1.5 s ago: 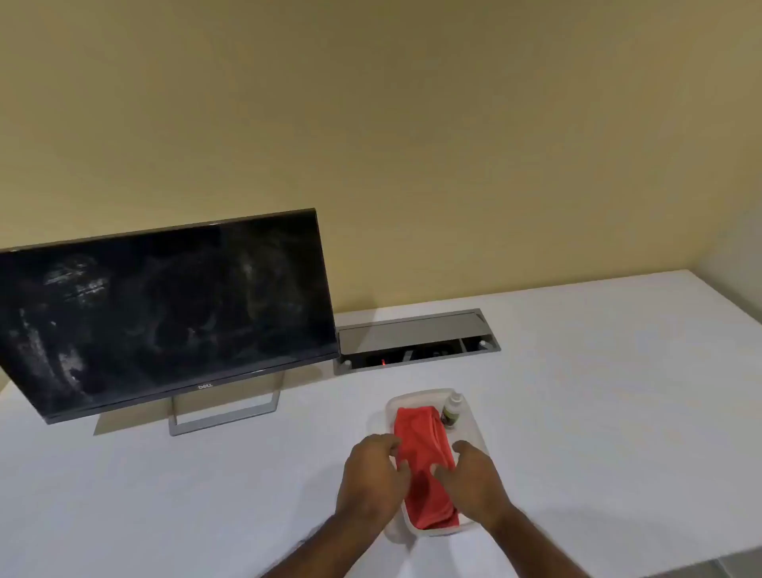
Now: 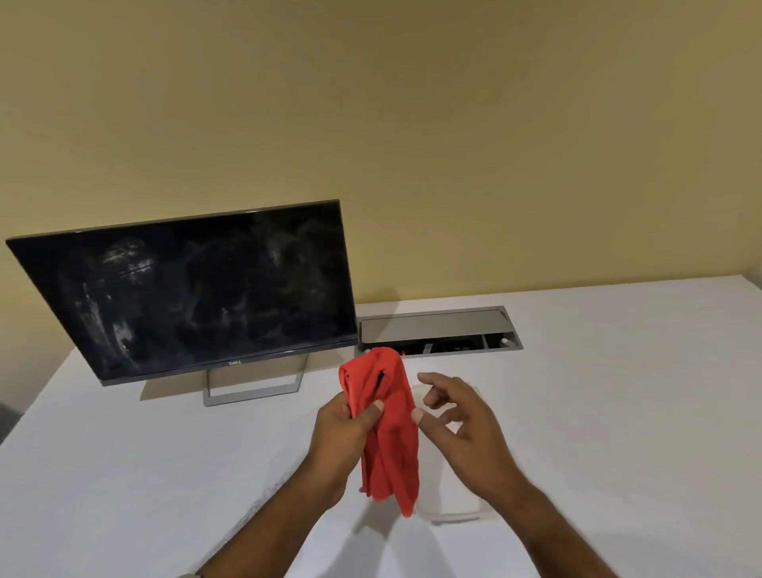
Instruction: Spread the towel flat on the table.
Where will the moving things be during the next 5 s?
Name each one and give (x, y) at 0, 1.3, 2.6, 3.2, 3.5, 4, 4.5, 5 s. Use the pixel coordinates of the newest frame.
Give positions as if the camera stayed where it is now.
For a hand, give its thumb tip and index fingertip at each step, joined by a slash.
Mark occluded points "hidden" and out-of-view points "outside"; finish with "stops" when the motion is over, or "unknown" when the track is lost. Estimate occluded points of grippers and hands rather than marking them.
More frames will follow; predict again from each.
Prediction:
red towel: (385, 427) (271, 419) (244, 428) (243, 456) (234, 462) (256, 472) (262, 468) (262, 468)
left hand: (380, 400)/(383, 391) (229, 367)/(255, 370) (252, 431)/(287, 371) (181, 444)/(192, 418) (155, 452)/(166, 427) (183, 443)/(202, 426) (213, 487)/(204, 441) (227, 480)/(210, 434)
right hand: (413, 411)/(417, 379) (353, 385)/(351, 385) (265, 422)/(254, 374) (334, 427)/(322, 400) (359, 431)/(338, 412) (357, 418)/(361, 403) (331, 498)/(351, 432) (334, 432)/(349, 410)

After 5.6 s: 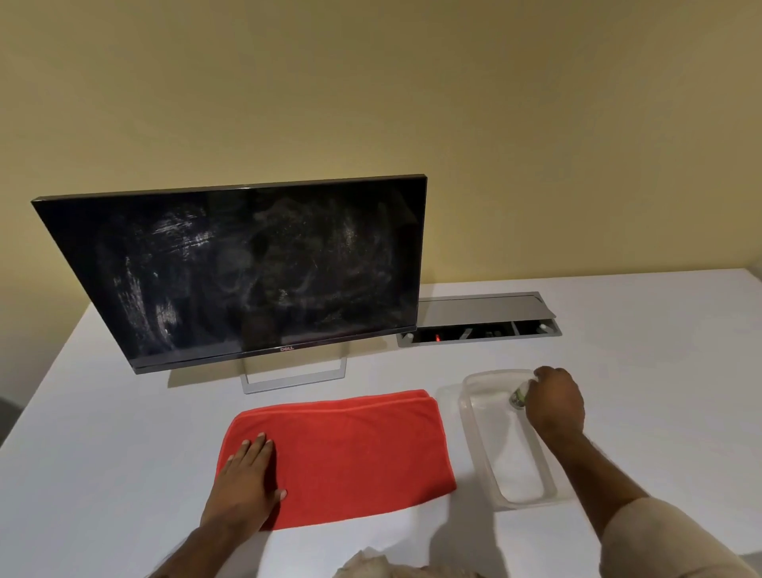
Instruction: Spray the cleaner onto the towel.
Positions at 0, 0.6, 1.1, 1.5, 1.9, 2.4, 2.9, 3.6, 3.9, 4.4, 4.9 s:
small spray bottle with green label: (524, 394) (522, 381) (419, 418) (400, 439) (405, 437) (408, 452) (434, 485) (417, 478) (417, 482) (426, 457) (423, 452)
left hand: (290, 480)/(267, 430) (312, 479)/(287, 424) (418, 466)/(399, 394) (408, 466)/(412, 438) (399, 463)/(400, 455) (408, 498)/(403, 469) (262, 518)/(241, 467) (259, 520)/(237, 470) (257, 518)/(238, 469) (276, 505)/(250, 463) (287, 507)/(263, 453)
right hand: (539, 385)/(539, 380) (534, 366)/(541, 368) (430, 410)/(439, 409) (405, 415)/(404, 395) (383, 452)/(406, 385) (389, 456)/(408, 402) (418, 487)/(421, 434) (404, 487)/(401, 435) (404, 495)/(399, 448) (413, 461)/(415, 416) (408, 457)/(408, 414)

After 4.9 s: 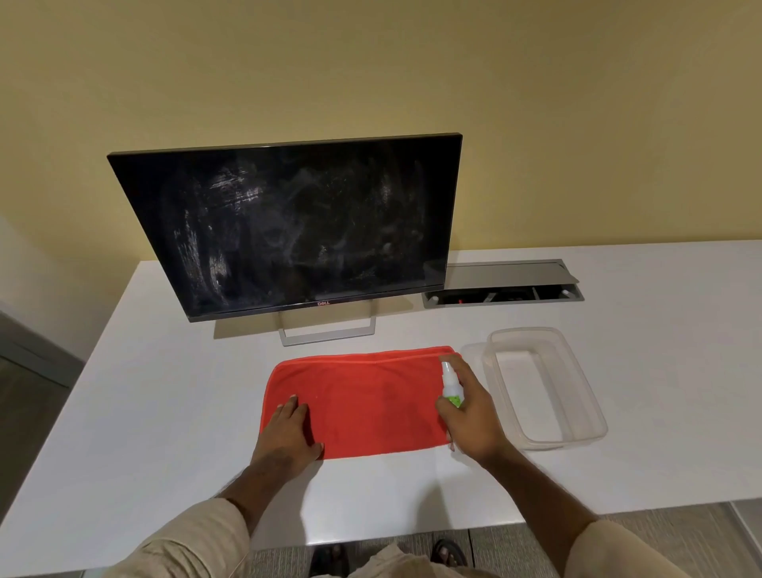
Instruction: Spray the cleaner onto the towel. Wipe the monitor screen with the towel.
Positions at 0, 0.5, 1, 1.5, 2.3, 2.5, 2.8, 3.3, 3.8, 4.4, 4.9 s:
small spray bottle with green label: (452, 391) (478, 434) (485, 420) (472, 375) (484, 297) (483, 308) (484, 315) stops
left hand: (327, 441)/(302, 396) (326, 442)/(302, 394) (327, 448)/(305, 400) (337, 418)/(315, 378) (345, 394)/(316, 361) (344, 394)/(315, 362) (344, 395)/(314, 364) (345, 393)/(315, 357) (371, 381)/(367, 345) (365, 375)/(361, 369) (351, 333)/(341, 353)
right hand: (439, 394)/(440, 356) (467, 441)/(462, 400) (474, 423)/(467, 387) (457, 374)/(465, 341) (473, 299)/(483, 289) (471, 312)/(483, 302) (475, 320)/(485, 309) (482, 287)/(506, 282) (443, 378)/(447, 405) (374, 444)/(374, 447) (405, 393)/(404, 395)

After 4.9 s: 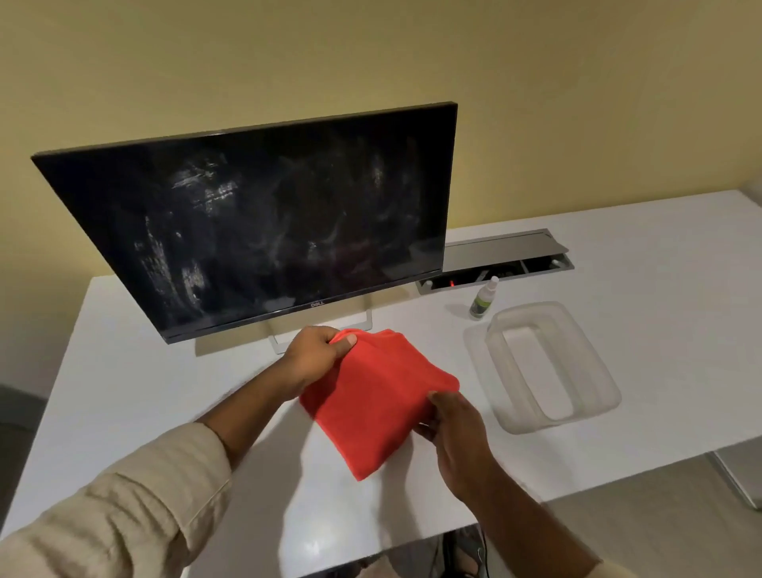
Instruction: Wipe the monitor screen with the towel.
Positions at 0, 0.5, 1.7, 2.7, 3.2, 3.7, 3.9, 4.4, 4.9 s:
red towel: (375, 396) (377, 380) (406, 331) (363, 182) (303, 154) (306, 208) (268, 179) (273, 183) (264, 199)
left hand: (355, 335)/(347, 358) (321, 328)/(328, 317) (375, 306)/(386, 308) (96, 217)/(78, 194) (43, 177)/(49, 153) (53, 182)/(53, 154) (51, 182)/(49, 153) (50, 180)/(40, 148) (51, 181)/(40, 150)
right hand: (427, 394)/(424, 396) (447, 366)/(437, 342) (450, 315)/(409, 355) (360, 172)/(342, 158) (269, 174)/(267, 136) (283, 220)/(264, 180) (237, 187)/(220, 152) (240, 178)/(229, 146) (232, 201)/(211, 169)

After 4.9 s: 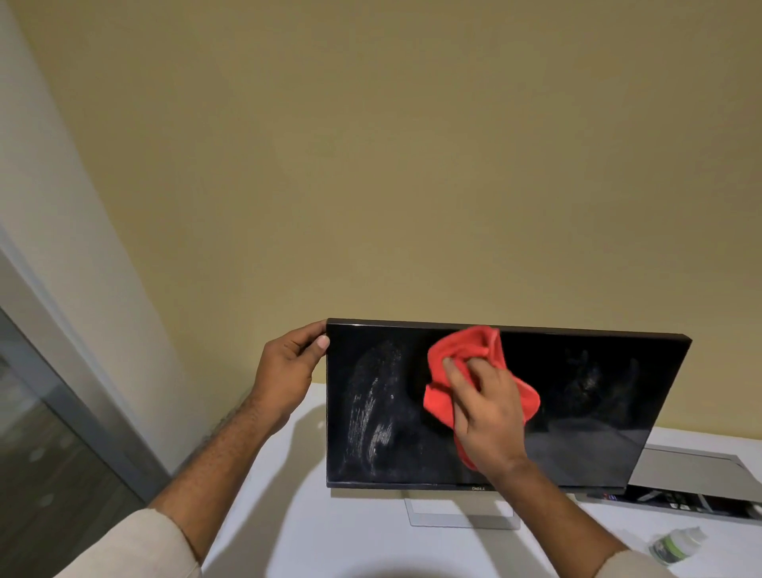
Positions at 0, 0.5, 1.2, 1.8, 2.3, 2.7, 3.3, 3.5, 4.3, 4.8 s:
red towel: (479, 386) (440, 398) (425, 364) (408, 361) (392, 424) (387, 381) (385, 414) (377, 455) (384, 487) (411, 486)
left hand: (326, 339)/(335, 318) (326, 338)/(335, 318) (324, 339)/(336, 318) (322, 341)/(338, 322) (323, 325)/(338, 328) (323, 325)/(335, 333) (321, 326)/(326, 342) (320, 326)/(328, 339) (318, 330)/(330, 334) (354, 355)/(389, 315)
right hand: (457, 386)/(448, 355) (409, 412)/(400, 383) (383, 383)/(381, 347) (374, 379)/(362, 343) (362, 455)/(342, 425) (356, 400)/(338, 364) (360, 430)/(342, 397) (347, 481)/(334, 450) (351, 520)/(340, 486) (370, 513)/(366, 477)

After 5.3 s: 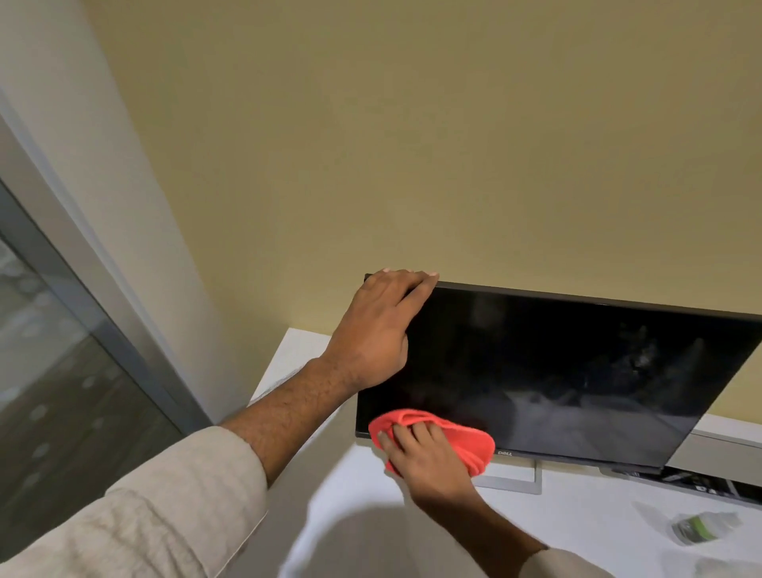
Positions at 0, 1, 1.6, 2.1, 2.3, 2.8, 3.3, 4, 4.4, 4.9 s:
red towel: (431, 443) (466, 468) (437, 461) (454, 395) (449, 444) (440, 409) (493, 417) (473, 420) (423, 425) (506, 457)
right hand: (388, 465)/(382, 430) (443, 485)/(424, 450) (410, 486)/(399, 456) (415, 390)/(412, 368) (415, 456)/(403, 439) (398, 413)/(399, 392) (485, 411)/(481, 376) (459, 436)/(447, 397) (389, 450)/(385, 420) (486, 484)/(477, 444)

